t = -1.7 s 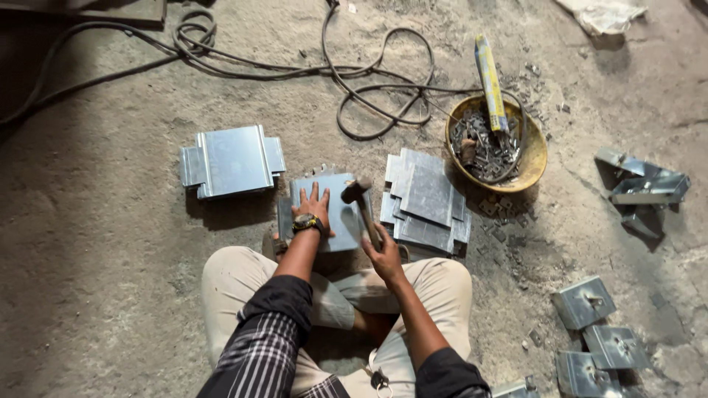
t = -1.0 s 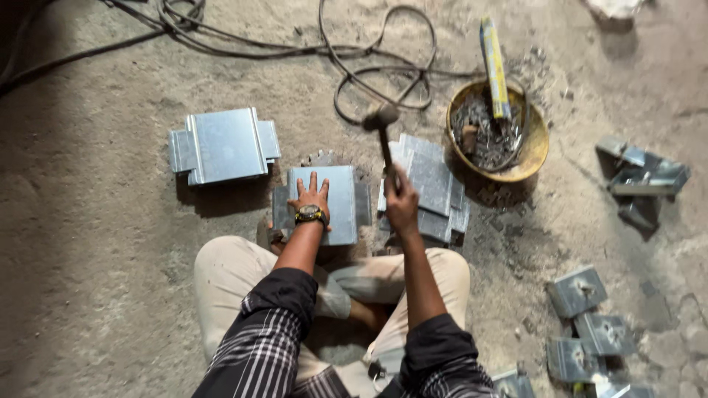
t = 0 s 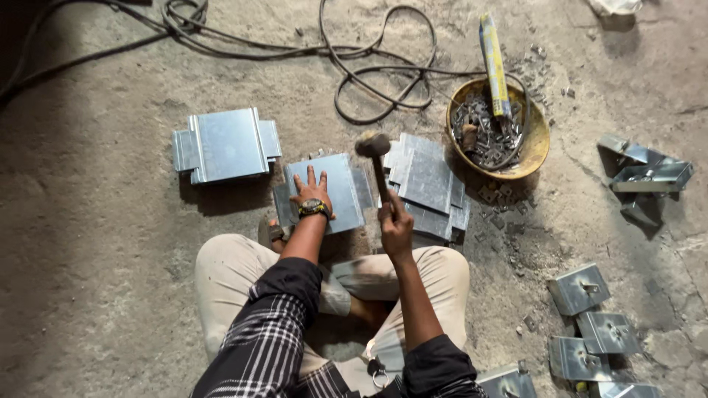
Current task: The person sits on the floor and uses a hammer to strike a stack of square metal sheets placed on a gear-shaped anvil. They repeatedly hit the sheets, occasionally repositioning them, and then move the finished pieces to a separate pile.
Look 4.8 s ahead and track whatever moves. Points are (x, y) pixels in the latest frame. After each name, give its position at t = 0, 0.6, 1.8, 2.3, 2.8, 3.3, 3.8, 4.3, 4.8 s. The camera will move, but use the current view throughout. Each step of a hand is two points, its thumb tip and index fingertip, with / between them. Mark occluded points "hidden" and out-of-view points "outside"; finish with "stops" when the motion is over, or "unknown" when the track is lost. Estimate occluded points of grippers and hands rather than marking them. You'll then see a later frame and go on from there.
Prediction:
hammer with wooden handle: (379, 172) (398, 176) (375, 176) (380, 177) (387, 185) (394, 193) (390, 198) (387, 195) (381, 188)
square metal sheet with side tabs: (324, 196) (325, 197) (321, 184) (320, 180) (320, 185) (317, 176) (319, 173) (319, 170) (319, 166)
left hand: (335, 220)/(324, 171) (336, 219)/(325, 170) (338, 217)/(325, 167) (338, 215)/(324, 166) (338, 214)/(325, 166) (339, 202)/(319, 159) (334, 203)/(325, 158) (335, 198)/(324, 155) (337, 196)/(326, 156)
right hand: (385, 207)/(385, 192) (393, 207)/(396, 190) (380, 215)/(381, 200) (383, 216)/(383, 200) (383, 223)/(388, 207) (389, 226)/(391, 209) (385, 228)/(384, 218) (385, 227)/(386, 210) (385, 223)/(383, 208)

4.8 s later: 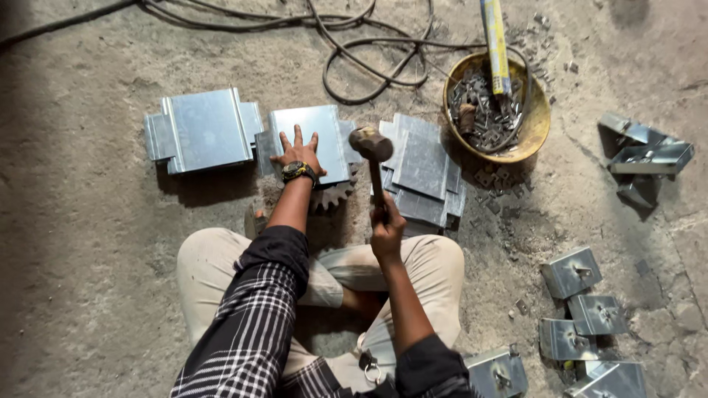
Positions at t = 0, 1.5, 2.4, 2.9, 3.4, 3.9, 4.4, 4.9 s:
hammer with wooden handle: (375, 174) (367, 196) (372, 176) (390, 173) (378, 157) (362, 165) (361, 159) (352, 166)
square metal sheet with side tabs: (309, 146) (309, 148) (311, 175) (311, 187) stops
left hand: (328, 178)/(315, 135) (323, 176)/(312, 139) (328, 207)/(317, 171) (328, 208)/(316, 154) stops
right hand: (378, 211)/(376, 195) (374, 227)/(375, 217) (378, 211)/(375, 199) (389, 212)/(393, 192) (378, 201)/(379, 181) (371, 200)/(372, 183) (373, 189)/(373, 173) (366, 186)/(366, 173)

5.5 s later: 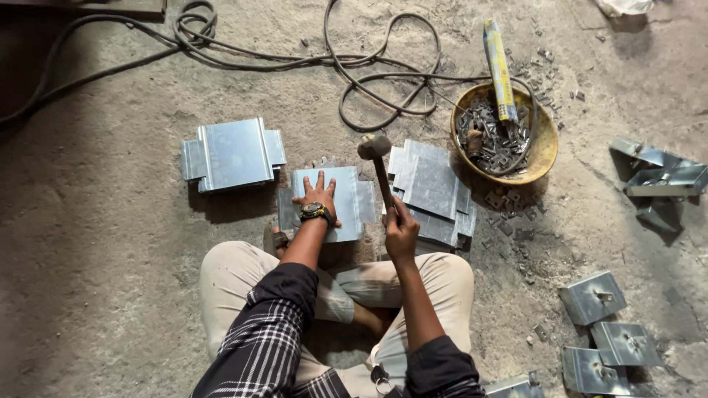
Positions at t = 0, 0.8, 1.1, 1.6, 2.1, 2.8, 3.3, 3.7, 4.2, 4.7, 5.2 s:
hammer with wooden handle: (382, 175) (369, 195) (371, 190) (372, 187) (385, 180) (375, 189) (380, 195) (387, 198) (371, 218) (381, 184) (371, 199)
square metal sheet with side tabs: (326, 205) (326, 199) (324, 195) (324, 193) (326, 186) (324, 185) (324, 181) (324, 179) (320, 190) (316, 201) (314, 200)
left hand: (340, 227)/(333, 176) (342, 220)/(332, 170) (343, 216)/(333, 168) (342, 217)/(330, 171) (342, 222)/(329, 175) (341, 220)/(328, 174) (340, 216)/(329, 170) (341, 211)/(327, 168) unknown
right hand: (388, 209)/(386, 194) (386, 217)/(384, 207) (384, 216)/(381, 203) (386, 209)/(385, 200) (389, 212)/(389, 197) (385, 221)/(382, 210) (389, 225)/(389, 214) (394, 229)/(393, 219) (387, 233)/(386, 225) (388, 219)/(385, 206) (386, 217)/(386, 207)

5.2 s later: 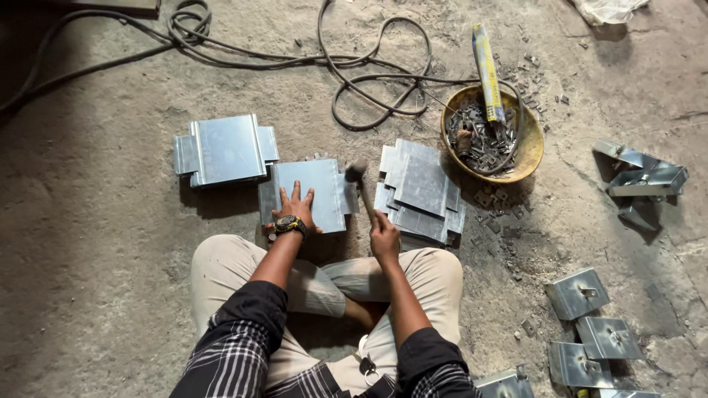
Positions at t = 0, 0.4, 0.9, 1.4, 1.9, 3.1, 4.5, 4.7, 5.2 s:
hammer with wooden handle: (364, 196) (375, 186) (377, 191) (368, 202) (375, 210) (385, 221) (386, 222) (386, 218) (374, 203)
square metal sheet with side tabs: (308, 197) (305, 192) (307, 183) (308, 182) (306, 185) (322, 191) (329, 203) (325, 204) (329, 209)
left hand: (322, 233)/(312, 186) (321, 227)/(308, 182) (321, 218)/(311, 175) (321, 216)/(311, 174) (321, 213)/(305, 174) (337, 190)/(302, 161) (353, 210)/(346, 183) (346, 208)/(333, 183) (331, 192)/(321, 171)
right hand: (379, 214)/(379, 204) (384, 217)/(383, 204) (388, 226)/(387, 213) (383, 221)/(384, 212) (387, 225)/(387, 221) (390, 236)/(392, 237) (389, 235)/(391, 235) (393, 231)/(393, 232) (374, 231)/(375, 232)

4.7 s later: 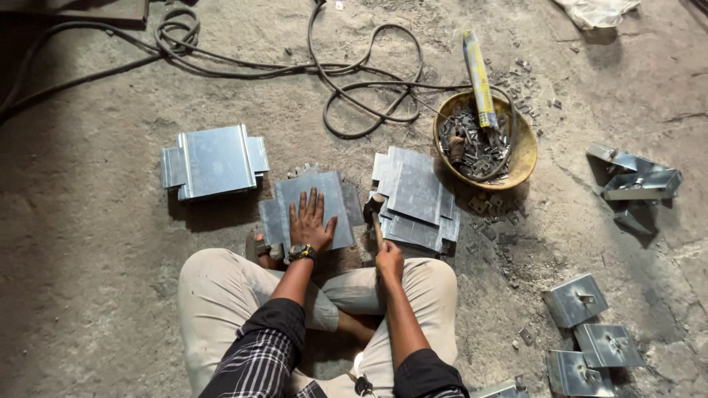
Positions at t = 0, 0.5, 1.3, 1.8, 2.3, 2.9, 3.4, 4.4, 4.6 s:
hammer with wooden handle: (376, 223) (362, 209) (401, 178) (397, 184) (417, 195) (388, 208) (390, 205) (377, 220) (383, 203)
left hand: (335, 215)/(320, 190) (319, 199)/(308, 178) (320, 203)/(311, 181) (321, 201)/(310, 178) (321, 197)/(311, 175) (319, 195)/(310, 173) (320, 193)/(311, 171) (323, 193)/(308, 177) (323, 201)/(311, 181)
right hand: (383, 237)/(384, 237) (363, 238)/(365, 239) (381, 198)/(374, 205) (381, 206)/(377, 213) (394, 219)/(390, 223) (374, 223)/(371, 230) (373, 227)/(374, 230) (378, 243)/(379, 250) (383, 236)/(379, 242)

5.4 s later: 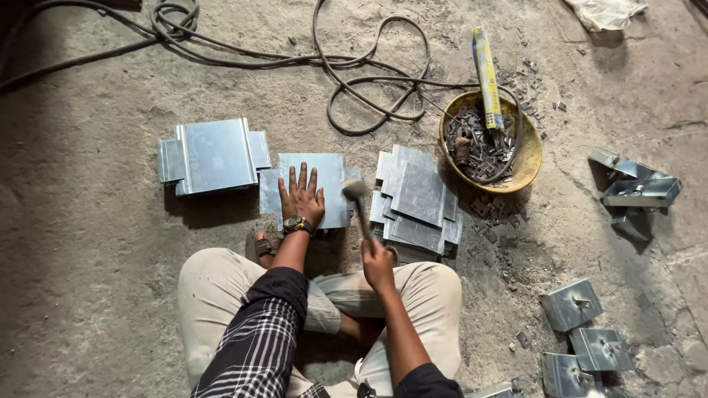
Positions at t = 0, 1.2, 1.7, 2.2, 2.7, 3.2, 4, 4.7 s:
hammer with wooden handle: (362, 214) (376, 210) (373, 210) (381, 228) (366, 222) (366, 223) (379, 222) (366, 205)
square metal sheet with side tabs: (312, 191) (308, 180) (310, 177) (314, 185) (312, 179) (311, 179) (313, 192) (312, 211)
left hand: (319, 188)/(311, 165) (316, 181)/(305, 159) (319, 177)/(308, 156) (321, 180)/(311, 158) (320, 179)/(310, 157) (320, 178)/(310, 156) (322, 188)/(311, 166) (321, 209)/(311, 185)
right hand: (367, 234)/(364, 238) (371, 241)/(368, 250) (374, 247)/(376, 246) (375, 249)/(371, 253) (373, 250)/(369, 255) (373, 259)/(369, 267) (382, 251)/(378, 259) (374, 233)/(368, 243)

